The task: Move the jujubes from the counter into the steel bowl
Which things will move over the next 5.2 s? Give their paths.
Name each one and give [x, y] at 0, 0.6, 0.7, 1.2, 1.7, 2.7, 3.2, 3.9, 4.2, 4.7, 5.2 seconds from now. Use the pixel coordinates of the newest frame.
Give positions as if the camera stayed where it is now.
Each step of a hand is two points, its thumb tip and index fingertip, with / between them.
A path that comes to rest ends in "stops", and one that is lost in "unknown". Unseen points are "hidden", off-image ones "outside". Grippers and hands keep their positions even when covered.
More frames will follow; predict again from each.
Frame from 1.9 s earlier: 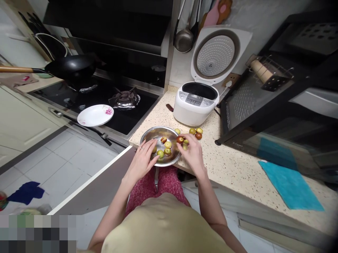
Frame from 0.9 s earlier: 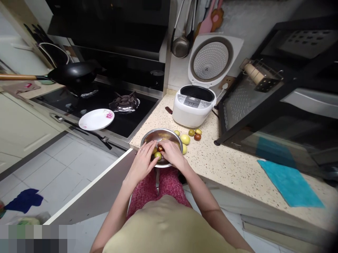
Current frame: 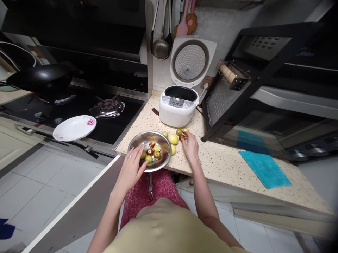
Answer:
dark red jujube: [183, 137] [173, 136] [160, 139] [144, 145] stops
small yellow jujube: [185, 131] [185, 131] [185, 131] [185, 131] [185, 131] [185, 133] [186, 136] [149, 140] [148, 142] [150, 144] hidden
right hand: [183, 139]/[182, 132] [172, 139]/[173, 134] [162, 143]/[161, 137] [146, 148]/[144, 145] [150, 142]/[149, 140] [187, 136]/[183, 132] [185, 137]/[184, 134] [149, 143]/[146, 138] [149, 146]/[143, 140] [154, 147]/[149, 142] [181, 154]/[175, 150]

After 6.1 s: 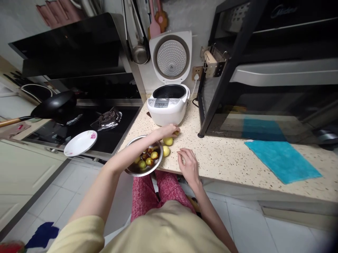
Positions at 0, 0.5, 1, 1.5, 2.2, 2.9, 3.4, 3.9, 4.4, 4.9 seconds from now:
olive-brown jujube: [176, 132] [149, 140] [149, 145] stops
small green jujube: [158, 136] [158, 136] [158, 136] [158, 136] [159, 135] [155, 129] [151, 147] stops
left hand: [177, 135]/[179, 134] [152, 144]/[153, 140] [149, 146]/[151, 144] [148, 144]/[150, 145] [155, 138]/[161, 137] [154, 134]/[159, 131] [151, 151]/[153, 148] [150, 152]/[156, 152] [136, 157]/[140, 149] [130, 163]/[133, 155]
right hand: [181, 155]/[175, 154] [179, 155]/[175, 154] [179, 155]/[175, 154] [179, 155]/[175, 154] [180, 155]/[175, 153] [179, 155]/[176, 153] [179, 155]/[175, 154] [179, 155]/[175, 154] [167, 158]/[165, 151] [167, 157]/[163, 148]

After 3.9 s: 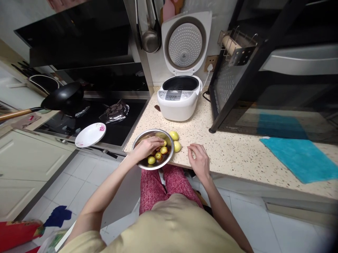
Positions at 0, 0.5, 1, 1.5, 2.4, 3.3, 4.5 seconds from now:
large yellow-green fruit: [177, 146] [177, 146] [176, 146] [166, 144] [146, 148] stops
large yellow-green fruit: [174, 136] [174, 136] [174, 136] [174, 136] [174, 136] [177, 134] [158, 146]
left hand: [160, 146]/[166, 146] [147, 151]/[151, 143] [142, 156]/[145, 148] [140, 155]/[143, 148] [143, 158]/[146, 149] [143, 158]/[145, 146] [142, 157]/[143, 145]
right hand: [191, 150]/[186, 148] [178, 152]/[176, 146] [178, 152]/[173, 142] [167, 148]/[165, 139] [156, 145]/[153, 139] [175, 137]/[175, 129] [160, 149]/[159, 138]

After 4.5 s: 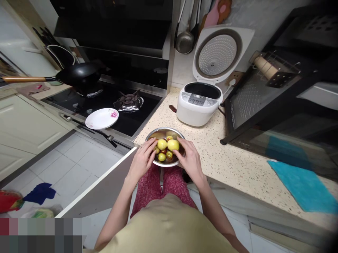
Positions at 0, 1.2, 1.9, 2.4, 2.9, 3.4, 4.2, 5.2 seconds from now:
steel bowl: [165, 147] [189, 148] [198, 149] [198, 149] [197, 149] [206, 145] [212, 141] [221, 137]
large yellow-green fruit: [162, 144] [185, 145] [193, 145] [193, 145] [193, 145] [193, 141] [190, 140] hidden
large yellow-green fruit: [173, 145] [196, 147] [204, 148] [204, 148] [204, 148] [202, 140] [196, 134] hidden
green jujube: [162, 157] [186, 158] [194, 158] [194, 158] [194, 158] [198, 154] hidden hidden
green-brown jujube: [169, 154] [193, 155] [201, 156] [201, 156] [201, 156] [206, 153] hidden hidden
left hand: [156, 152]/[160, 140] [184, 157]/[174, 136] [188, 159]/[184, 139] [187, 160]/[183, 141] [194, 154]/[194, 137] [200, 144]/[195, 130] [201, 144]/[194, 129] [202, 150]/[197, 133]
right hand: [175, 148]/[176, 138] [209, 155]/[208, 146] [218, 158]/[216, 146] [219, 158]/[216, 146] [215, 153]/[216, 163] [221, 144]/[223, 155] [226, 131]/[227, 139] [232, 125]/[234, 131]

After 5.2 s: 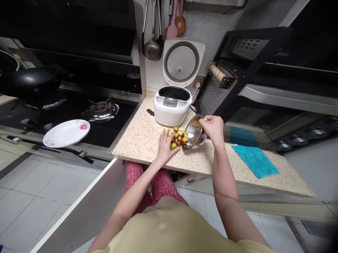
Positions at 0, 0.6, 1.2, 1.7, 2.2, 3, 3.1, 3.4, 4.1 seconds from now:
steel bowl: [194, 133] [196, 135] [207, 155] [155, 157] [147, 154] [145, 151] stops
green-brown jujube: hidden hidden [168, 148] hidden hidden [170, 149] [172, 149] [163, 156] [149, 151]
left hand: [181, 148]/[176, 132] [181, 148]/[177, 133] [169, 158]/[164, 143] [139, 159]/[135, 142] [132, 159]/[128, 142] [140, 155]/[142, 147] [150, 159]/[155, 150] [161, 162]/[169, 150] [151, 154]/[150, 149]
right hand: [201, 122]/[203, 126] [205, 126]/[206, 130] [224, 151]/[232, 165] [175, 150]/[179, 160] [168, 151]/[168, 157] [168, 150]/[170, 147] [170, 150]/[173, 147] [164, 159]/[165, 153] [159, 157]/[155, 152]

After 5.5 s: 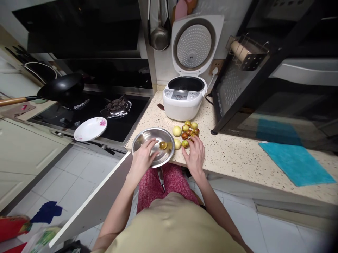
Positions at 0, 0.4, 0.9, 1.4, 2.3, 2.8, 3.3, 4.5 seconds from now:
red-brown jujube: [191, 141] [191, 141] [191, 141] [191, 141] [191, 141] [191, 141] [191, 142] [168, 153]
small green jujube: [185, 143] [174, 149] [157, 148] [155, 143] hidden hidden hidden [155, 142]
left hand: [158, 151]/[160, 142] [169, 158]/[174, 149] [158, 151]/[160, 145] [155, 146]/[158, 142] [161, 150]/[165, 148] [160, 149]/[163, 146] [156, 152]/[160, 146] [167, 152]/[171, 145]
right hand: [185, 146]/[185, 140] [174, 152]/[174, 146] [167, 154]/[166, 147] [172, 156]/[168, 150] [172, 156]/[168, 152] [185, 150]/[182, 145] [191, 145]/[192, 139] [170, 156]/[165, 150]

